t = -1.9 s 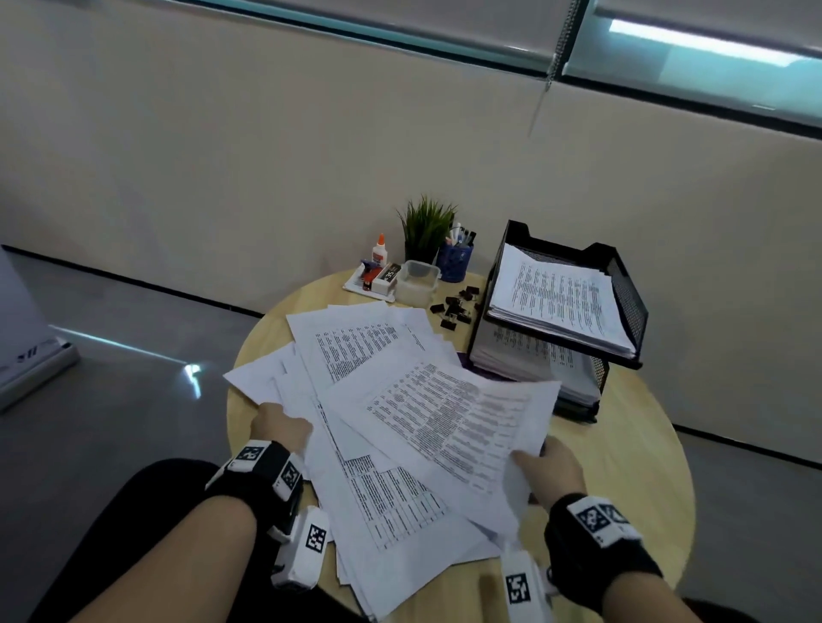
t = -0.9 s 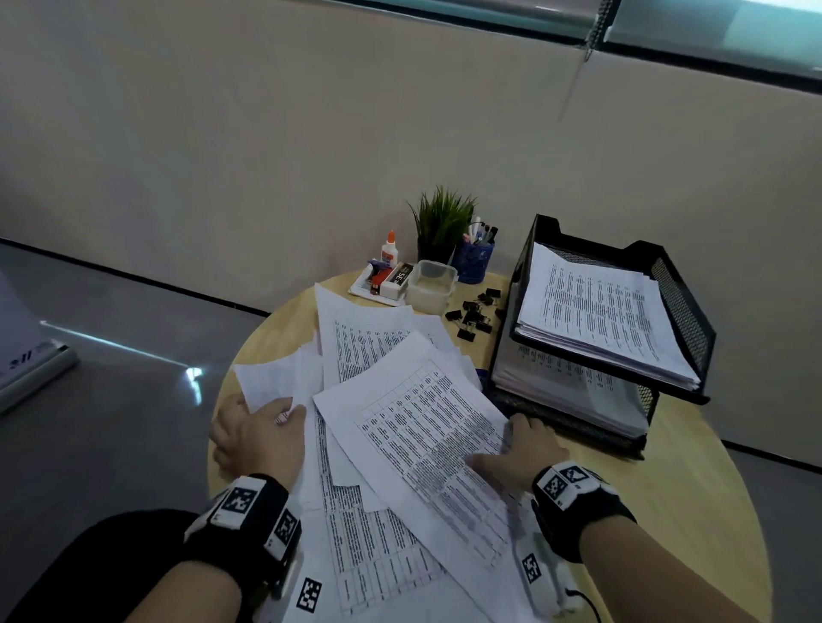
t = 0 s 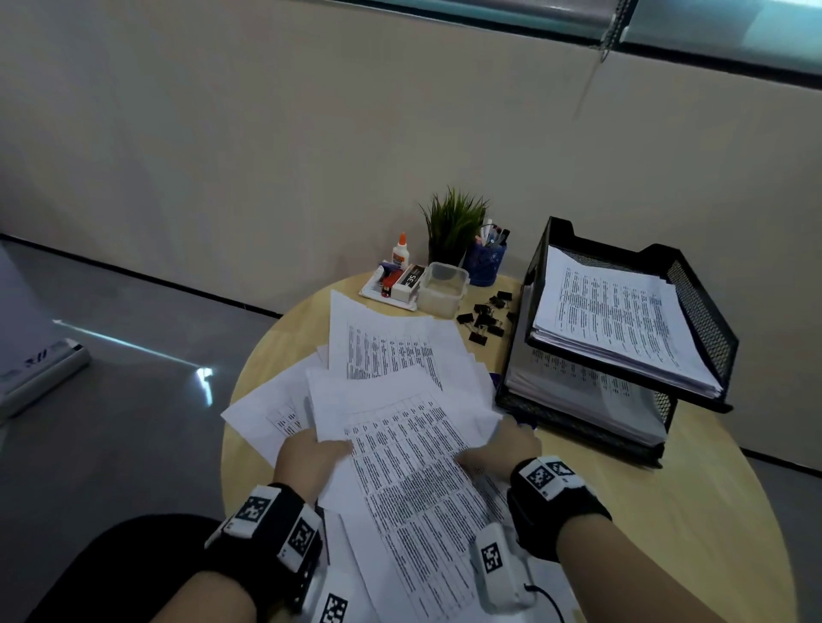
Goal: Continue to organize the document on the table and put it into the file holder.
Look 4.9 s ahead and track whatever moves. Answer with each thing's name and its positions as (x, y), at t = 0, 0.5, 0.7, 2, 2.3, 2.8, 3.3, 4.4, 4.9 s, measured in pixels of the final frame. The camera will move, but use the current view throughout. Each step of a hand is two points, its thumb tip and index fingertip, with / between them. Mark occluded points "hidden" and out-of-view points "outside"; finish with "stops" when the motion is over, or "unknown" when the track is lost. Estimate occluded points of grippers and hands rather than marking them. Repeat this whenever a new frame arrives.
stack of printed papers: (411, 488) (421, 490) (424, 496) (412, 487) (418, 473) (540, 318) (583, 357) (652, 373) (622, 407)
left hand: (348, 448)/(349, 443) (373, 445)/(373, 434) (373, 445)/(385, 431) (345, 440)/(346, 420) (348, 416)/(348, 392) (459, 275)/(444, 266) (493, 304)/(488, 295) (577, 299)/(576, 280) (552, 385)/(541, 362)
right hand: (451, 456)/(500, 426) (464, 475)/(478, 425) (468, 481)/(471, 430) (488, 457)/(503, 428) (486, 425)/(493, 401) (627, 323)/(638, 302) (651, 355)/(649, 332) (727, 373)/(737, 354) (654, 443)/(672, 417)

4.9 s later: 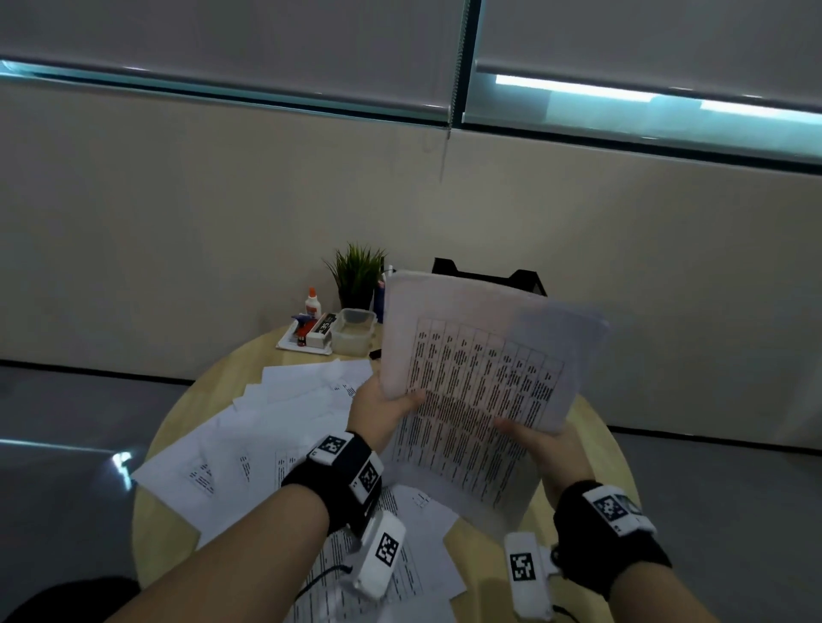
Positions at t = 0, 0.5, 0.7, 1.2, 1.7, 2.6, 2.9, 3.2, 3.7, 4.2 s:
stack of printed papers: (473, 398) (463, 427) (469, 453) (432, 513) (428, 521) (410, 513) (396, 502) (373, 488) (373, 523) (372, 519)
left hand: (422, 392)/(414, 375) (376, 454)/(373, 446) (317, 484)/(306, 479) (292, 512)/(260, 504) (274, 498)/(252, 491) (319, 504)/(318, 481) (297, 497)/(298, 474) (275, 483)/(286, 466) (303, 522)/(273, 488) (267, 498)/(244, 506)
right hand: (494, 420)/(504, 398) (499, 449)/(496, 435) (502, 476)/(499, 465) (467, 534)/(471, 529) (451, 546)/(461, 536) (446, 538)/(445, 532) (427, 523)/(431, 509) (400, 513)/(411, 481) (410, 534)/(413, 509) (417, 526)/(416, 509)

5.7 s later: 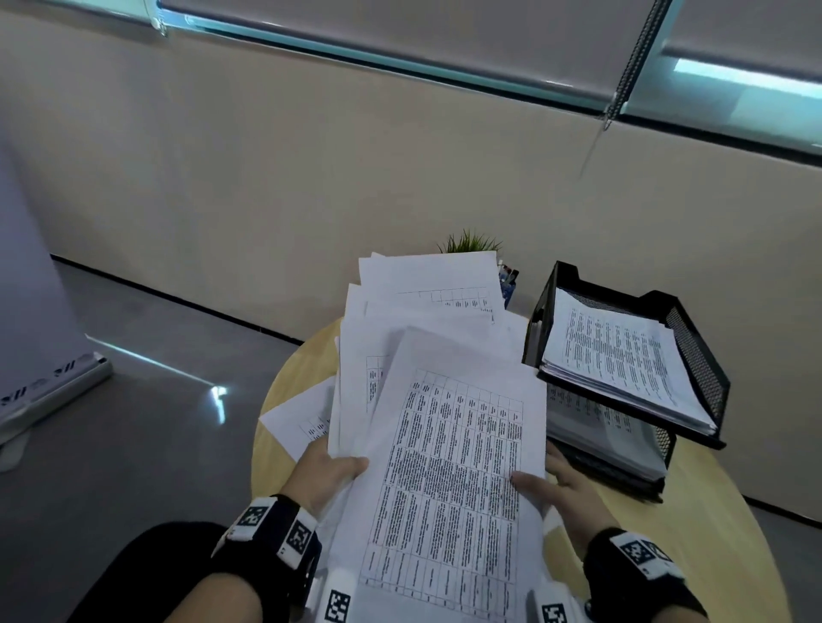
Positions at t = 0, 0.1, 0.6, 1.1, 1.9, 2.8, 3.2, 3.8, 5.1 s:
stack of printed papers: (447, 469) (443, 468) (459, 466) (503, 510) (558, 512) (594, 403) (583, 411) (599, 423) (610, 384)
left hand: (373, 461)/(369, 441) (363, 456)/(363, 436) (389, 465)/(388, 438) (426, 480)/(426, 453) (491, 480)/(481, 451) (540, 395)/(513, 361) (531, 381)/(505, 364) (553, 403)/(523, 369) (550, 323)/(532, 322)
right hand: (513, 479)/(505, 456) (507, 488)/(500, 453) (508, 458)/(507, 439) (561, 532)/(557, 515) (625, 539)/(613, 505) (687, 416)/(696, 390) (707, 409)/(678, 408) (677, 482)/(641, 425) (696, 389)/(658, 384)

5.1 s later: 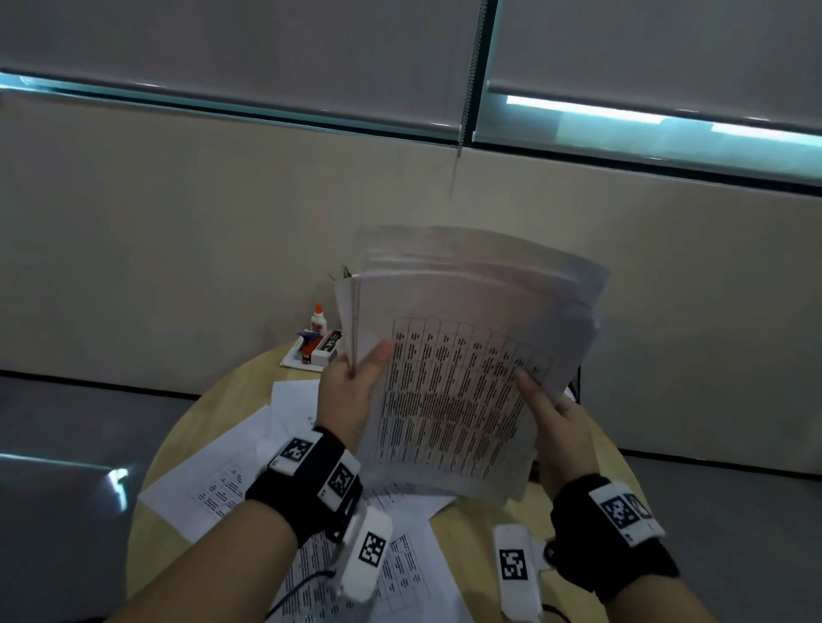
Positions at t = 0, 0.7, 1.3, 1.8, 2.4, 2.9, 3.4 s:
stack of printed papers: (456, 385) (448, 415) (451, 428) (450, 434) (448, 433) (457, 432) (461, 419)
left hand: (394, 341)/(389, 341) (399, 386)/(377, 370) (367, 353)/(372, 342) (385, 316)/(378, 341) (406, 384)/(388, 355) (405, 444)/(396, 427) (400, 466)/(393, 456)
right hand: (513, 376)/(499, 376) (505, 400)/(537, 363) (534, 353)/(562, 303) (509, 398)/(512, 381) (507, 386)/(505, 376) (481, 448)/(489, 421) (483, 463)/(490, 444)

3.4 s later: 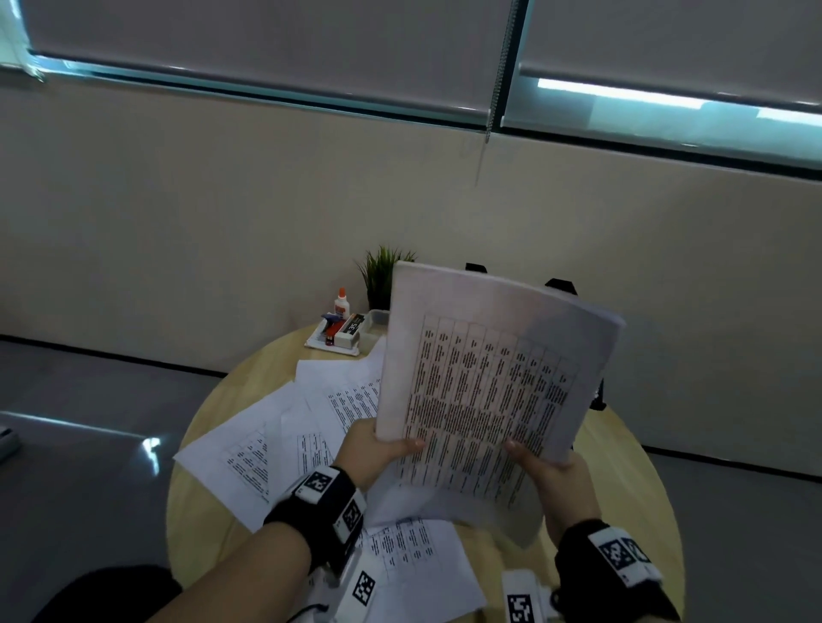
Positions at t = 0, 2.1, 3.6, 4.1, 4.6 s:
stack of printed papers: (483, 401) (561, 455) hidden (566, 473) (561, 488)
loose printed sheets: (283, 443) (338, 439) hidden (351, 469) (338, 477)
left hand: (422, 444)/(415, 434) (378, 466)/(378, 474) unknown
right hand: (504, 444)/(511, 426) (577, 480)/(580, 469) unknown

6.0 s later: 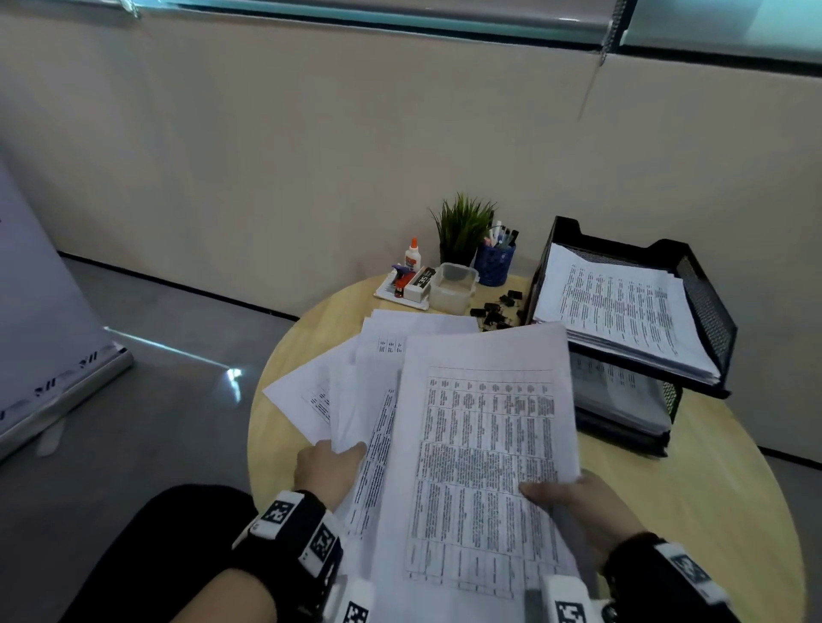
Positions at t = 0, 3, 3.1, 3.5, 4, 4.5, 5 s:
stack of printed papers: (482, 473) hidden (603, 467) (582, 323) (558, 469) (550, 525) (489, 518)
loose printed sheets: (353, 392) (382, 427) (380, 425) (403, 497) (380, 479) (388, 476) (388, 436)
left hand: (365, 442)/(348, 454) (363, 433)/(303, 447) (374, 447)/(302, 437) (369, 482)/(339, 438) (363, 465)/(350, 462) (374, 452)/(356, 452) (449, 489)/(404, 480)

